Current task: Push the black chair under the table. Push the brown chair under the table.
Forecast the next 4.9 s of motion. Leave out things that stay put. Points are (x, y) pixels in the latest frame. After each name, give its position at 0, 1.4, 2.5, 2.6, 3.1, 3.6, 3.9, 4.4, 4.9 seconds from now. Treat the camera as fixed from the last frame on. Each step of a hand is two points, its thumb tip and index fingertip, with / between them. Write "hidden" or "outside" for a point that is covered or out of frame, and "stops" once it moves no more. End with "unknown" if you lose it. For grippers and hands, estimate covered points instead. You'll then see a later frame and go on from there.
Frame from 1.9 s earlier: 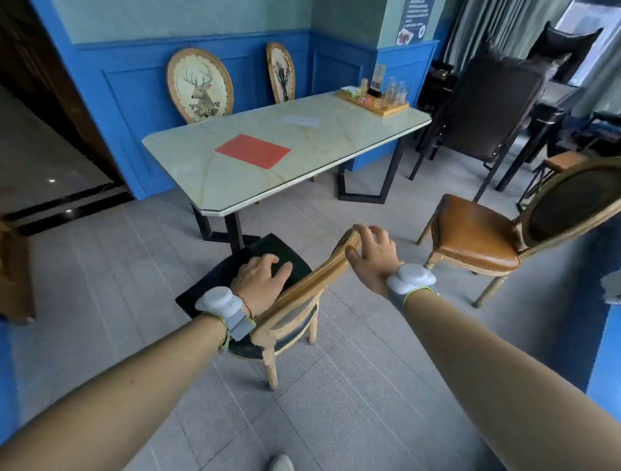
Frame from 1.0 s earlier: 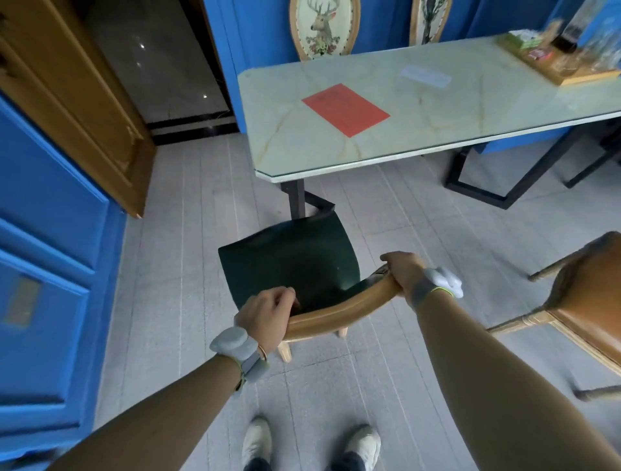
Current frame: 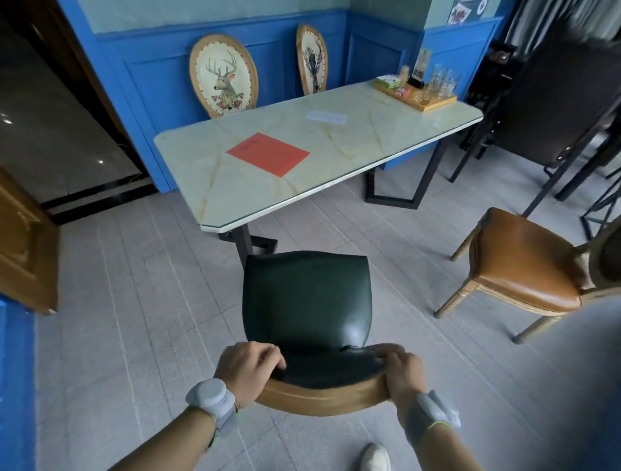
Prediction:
wooden chair with black seat: (310, 335) (337, 271) (331, 235) (331, 233) (342, 227) stops
wooden chair with brown seat: (539, 267) (539, 267) (539, 267) (539, 267) (539, 267) (539, 267) (539, 267) outside outside
left hand: (276, 347)/(280, 365) (331, 222)/(340, 239) (344, 173)/(354, 179) (339, 178)/(343, 182) (438, 229)/(416, 227) (569, 235)/(543, 230) outside outside outside
right hand: (388, 361)/(371, 355) (415, 233)/(403, 232) (407, 160)/(399, 169) (409, 156)/(403, 167) (493, 185)/(487, 183) outside outside outside outside

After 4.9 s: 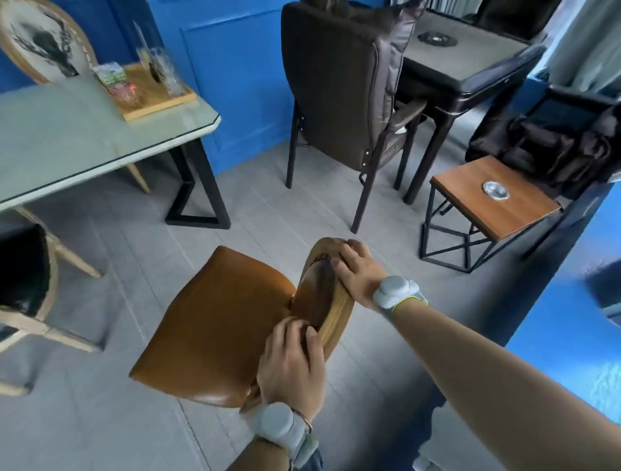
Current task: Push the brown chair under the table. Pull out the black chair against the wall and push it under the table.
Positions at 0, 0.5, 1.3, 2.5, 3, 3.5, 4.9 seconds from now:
wooden chair with brown seat: (262, 325) (246, 260) (208, 245) (13, 181) (19, 178) (2, 190) hidden
left hand: (308, 331)/(308, 330) (257, 269)/(265, 280) (186, 263)/(203, 272) outside outside outside unknown
right hand: (334, 261)/(332, 254) (298, 207)/(292, 220) (236, 212)/(249, 232) (35, 159)/(68, 194) (38, 143)/(66, 176) outside/(18, 176) outside

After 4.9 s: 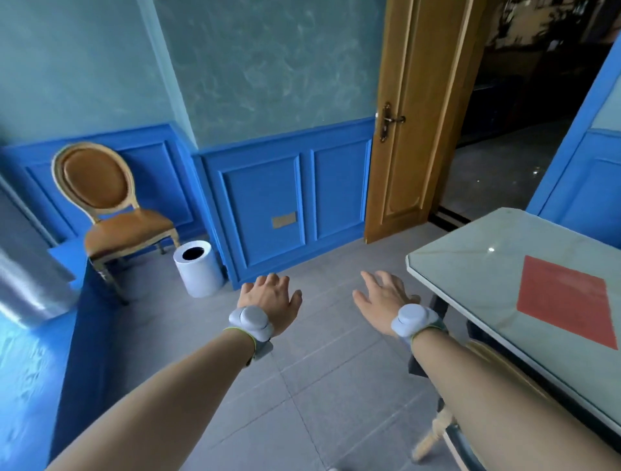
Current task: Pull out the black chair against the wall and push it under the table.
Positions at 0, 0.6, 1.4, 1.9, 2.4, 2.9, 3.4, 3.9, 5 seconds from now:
left hand: (299, 292)/(284, 287) (322, 199)/(313, 201) (413, 161)/(411, 162) (475, 150)/(474, 153) (540, 148)/(541, 151) outside outside outside outside
right hand: (356, 289)/(363, 272) (359, 203)/(366, 198) (441, 163)/(450, 163) (500, 157)/(510, 158) (559, 157)/(570, 163) outside outside outside outside

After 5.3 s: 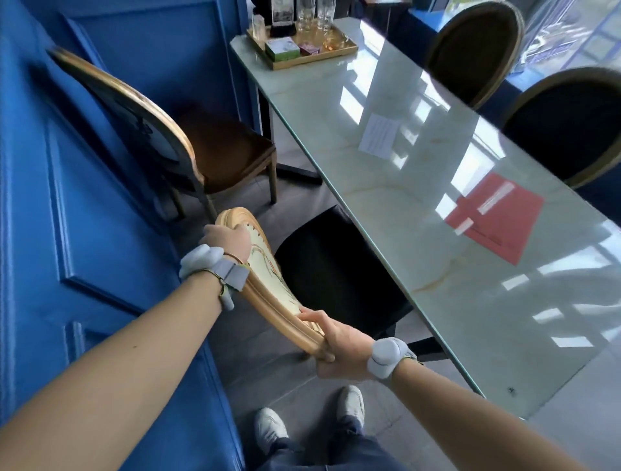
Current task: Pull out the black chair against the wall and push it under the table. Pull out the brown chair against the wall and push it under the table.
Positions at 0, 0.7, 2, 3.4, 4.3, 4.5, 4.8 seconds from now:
black-seat chair with deer picture: (306, 282) (306, 257) (264, 126) stops
brown-seat chair with dark deer picture: (194, 146) (194, 146) (184, 133) (185, 150) (240, 159) (251, 164) (256, 166)
left hand: (233, 231)/(213, 237) (240, 196)/(222, 201) (125, 83)/(122, 82) (73, 59)/(62, 65) (160, 56)/(150, 62) (180, 56)/(171, 61) (189, 55)/(182, 61)
right hand: (321, 362)/(295, 316) (307, 325)/(292, 279) (213, 129)/(218, 123) (154, 124)/(154, 121) (211, 143)/(213, 138) (222, 145)/(224, 140) (231, 143)/(231, 136)

